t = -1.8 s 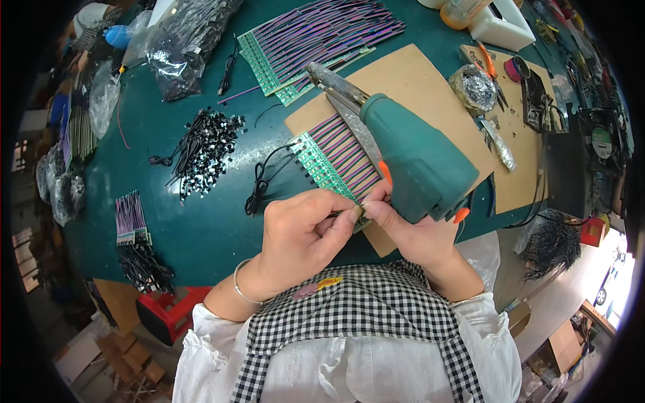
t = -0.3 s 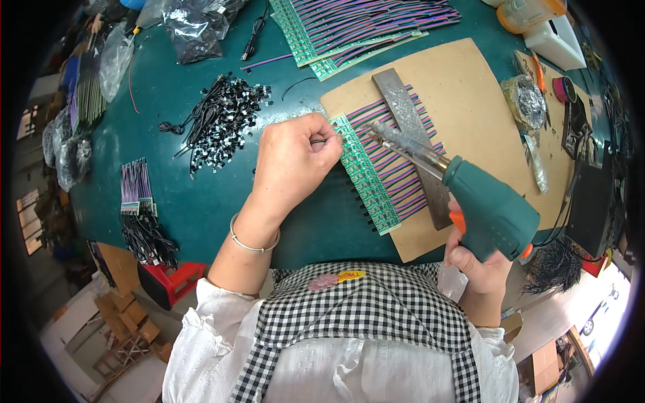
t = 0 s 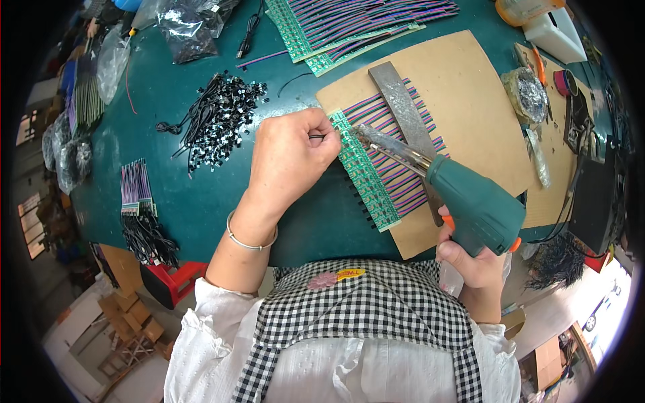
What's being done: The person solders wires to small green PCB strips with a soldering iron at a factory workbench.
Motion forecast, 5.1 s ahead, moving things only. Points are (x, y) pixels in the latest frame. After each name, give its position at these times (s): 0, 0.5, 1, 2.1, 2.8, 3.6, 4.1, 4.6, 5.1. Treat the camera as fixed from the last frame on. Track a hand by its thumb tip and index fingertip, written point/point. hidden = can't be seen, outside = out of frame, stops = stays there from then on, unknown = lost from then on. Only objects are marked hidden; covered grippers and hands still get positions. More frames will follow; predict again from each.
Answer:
green soldering gun: (456, 185) (448, 184) (445, 185) (476, 201) (462, 195) (491, 183) (582, 182) (557, 192) (517, 181)
black bundled USB cable: (316, 136) (317, 136) (317, 135) (311, 140) (320, 146) (320, 144) (320, 145) (286, 184) (286, 184)
left hand: (332, 135)/(327, 137) (332, 134)/(327, 136) (333, 135)/(327, 135) (332, 135)/(324, 133) (340, 142)/(331, 140) (338, 140)/(331, 141) (334, 142)/(329, 138) (203, 136)/(202, 133) (191, 99)/(188, 95)
right hand: (439, 242)/(448, 230) (430, 238)/(442, 214) (431, 238)/(441, 214) (454, 254)/(461, 227) (439, 258)/(454, 212) (461, 242)/(476, 193) (546, 199)/(557, 173) (516, 226)/(541, 186) (477, 230)/(502, 187)

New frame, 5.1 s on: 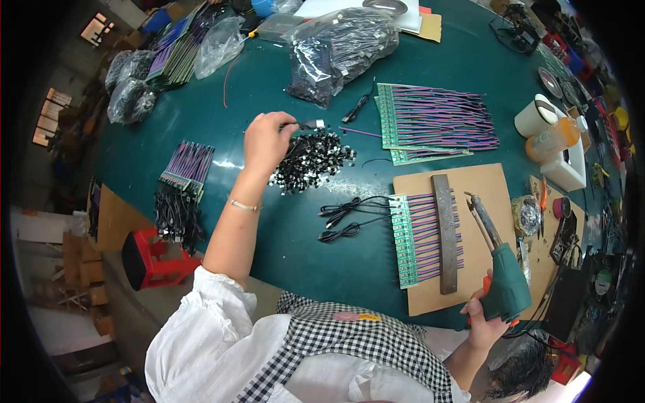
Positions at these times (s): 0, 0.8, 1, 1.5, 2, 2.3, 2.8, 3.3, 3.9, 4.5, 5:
green soldering gun: (507, 268) (506, 268) (503, 269) (467, 236) (439, 247) (479, 238) (453, 233) (479, 259) (462, 275) (483, 269) (476, 280)
black bundled USB cable: (299, 125) (304, 230) (311, 224) (405, 276) (391, 285) (381, 266) (380, 266) (379, 208) (381, 207) (381, 207) (378, 214)
left hand: (296, 126)/(294, 122) (324, 194)/(317, 190) (330, 196)/(327, 198) (410, 277)/(412, 272) (405, 286)/(405, 282) (398, 273)/(399, 271) (403, 274)/(403, 271) (394, 215)/(388, 215) (392, 214)/(387, 212) (393, 213)/(388, 213) (395, 218)/(390, 216)
right hand: (472, 299)/(495, 273) (469, 300)/(494, 269) (466, 300)/(489, 270) (424, 278)/(433, 270) (421, 284)/(426, 276) (436, 275)/(453, 250) (418, 274)/(423, 270) (446, 295)/(458, 280) (439, 306)/(448, 299) (452, 304)/(469, 276) (449, 315)/(463, 289)

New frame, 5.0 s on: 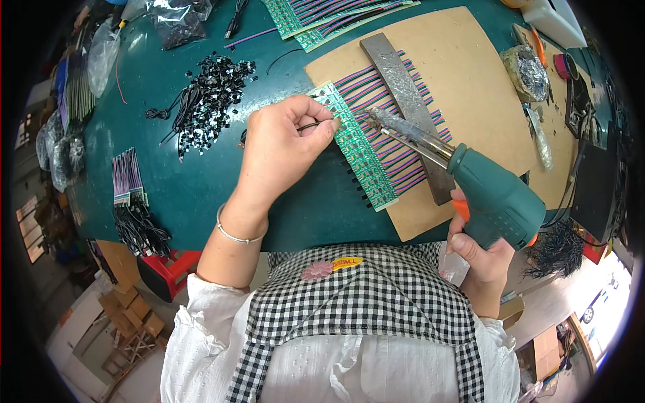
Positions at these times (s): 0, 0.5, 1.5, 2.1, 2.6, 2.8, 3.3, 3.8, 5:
green soldering gun: (480, 180) (476, 180) (473, 180) (459, 182) (482, 174) (483, 175) (497, 176) (510, 173) (504, 173)
black bundled USB cable: (308, 126) (325, 123) (318, 133) (318, 132) (320, 131) (319, 132) (327, 137) (297, 147) (260, 168)
left hand: (334, 123)/(327, 122) (336, 126)/(331, 121) (332, 125)/(331, 122) (331, 126)/(333, 124) (331, 124)/(332, 123) (332, 126)/(334, 123) (323, 140)/(327, 132) (288, 167)/(292, 150) (146, 95)/(149, 85)
right hand: (452, 238)/(464, 195) (448, 240)/(461, 194) (448, 237)/(459, 202) (437, 233)/(445, 226) (449, 233)/(461, 189) (452, 237)/(466, 185) (463, 235)/(479, 179) (473, 226)/(491, 174) (464, 231)/(482, 177)

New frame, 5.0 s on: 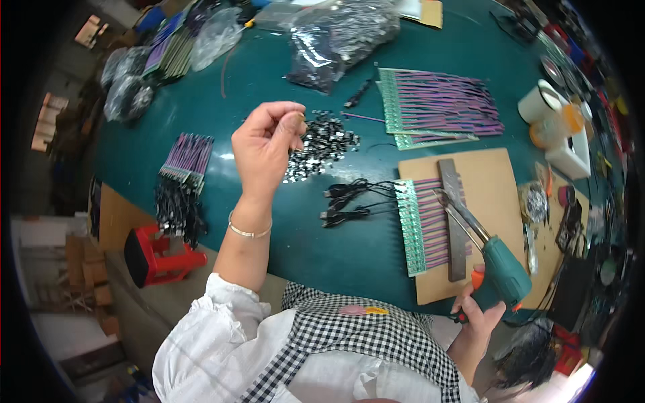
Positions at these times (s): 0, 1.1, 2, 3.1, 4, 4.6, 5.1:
green soldering gun: (500, 260) (477, 224) (490, 248) (483, 269) (481, 278) (471, 280) (477, 279)
black bundled USB cable: (292, 141) (403, 260) (384, 212) (391, 214) stops
left hand: (297, 113)/(300, 107) (420, 260)/(423, 257) (397, 208)/(390, 211) (398, 207)/(394, 209) (399, 213)/(391, 212) stops
right hand: (467, 296)/(484, 264) (435, 262)/(454, 236) (449, 287)/(468, 257) (449, 304)/(457, 289) (451, 315)/(468, 282) (442, 315)/(456, 288) (445, 313)/(460, 287)

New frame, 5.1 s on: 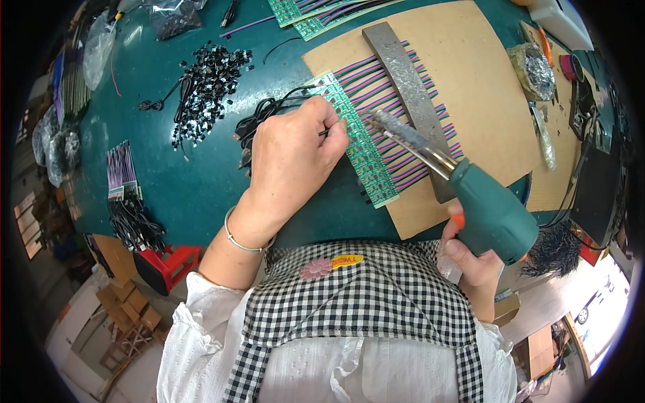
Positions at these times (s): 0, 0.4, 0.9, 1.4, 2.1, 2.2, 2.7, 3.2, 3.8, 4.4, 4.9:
green soldering gun: (479, 193) (487, 192) (516, 193) (510, 185) (479, 152) (463, 139) (445, 131) (465, 138) (469, 157) (477, 202) (459, 198)
black bundled USB cable: (324, 132) (323, 131) (299, 150) (276, 170) stops
black bundled USB cable: (150, 105) (150, 105) (150, 105) (164, 94) (293, 177) (313, 195) (341, 205) (347, 202) (322, 181) (317, 130) (317, 130)
left hand: (339, 126)/(327, 131) (339, 126)/(326, 130) (318, 139)/(310, 137) (172, 87)/(169, 84) (313, 174)/(306, 180) (352, 195)/(340, 199) (380, 210)/(371, 211) (378, 200)/(371, 201) (357, 175)/(348, 181) (336, 126)/(328, 129) (335, 128)/(327, 131)
right hand: (441, 247)/(457, 206) (450, 247)/(463, 203) (470, 242)/(489, 190) (465, 241)/(484, 182) (428, 220)/(460, 153) (404, 209)/(409, 183) (399, 202)/(420, 146) (395, 203)/(426, 145) (403, 214)/(429, 161) (436, 255)/(455, 209) (433, 244)/(444, 213)

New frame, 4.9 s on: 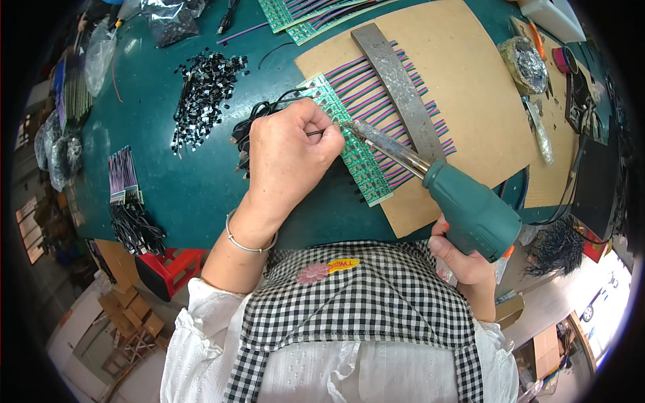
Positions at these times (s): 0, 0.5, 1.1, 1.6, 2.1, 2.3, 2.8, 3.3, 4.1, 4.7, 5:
green soldering gun: (457, 195) (478, 189) (481, 200) (466, 203) (476, 194) (484, 192) (495, 185) (507, 186) (502, 187) (467, 129) (466, 152)
black bundled USB cable: (314, 132) (315, 132) (318, 137) (316, 128) (317, 130) (317, 130) (293, 151) (270, 175) stops
black bundled USB cable: hidden hidden hidden hidden hidden hidden hidden (183, 118) (132, 100) (365, 199) (379, 204)
left hand: (331, 128)/(323, 132) (329, 128)/(323, 130) (335, 130)/(325, 130) (336, 129)/(320, 132) (336, 130)/(322, 135) (337, 129)/(322, 133) (300, 151)/(295, 145) (181, 122)/(174, 125) (126, 98)/(132, 84) (376, 199)/(379, 198) (387, 206)/(388, 207)
right hand: (431, 243)/(441, 211) (443, 241)/(452, 207) (445, 254)/(464, 204) (435, 254)/(448, 214) (437, 250)/(451, 209) (451, 243)/(460, 211) (460, 242)/(477, 185) (462, 239)/(480, 184) (458, 240)/(477, 184) (410, 202)/(437, 144) (405, 212)/(433, 152)

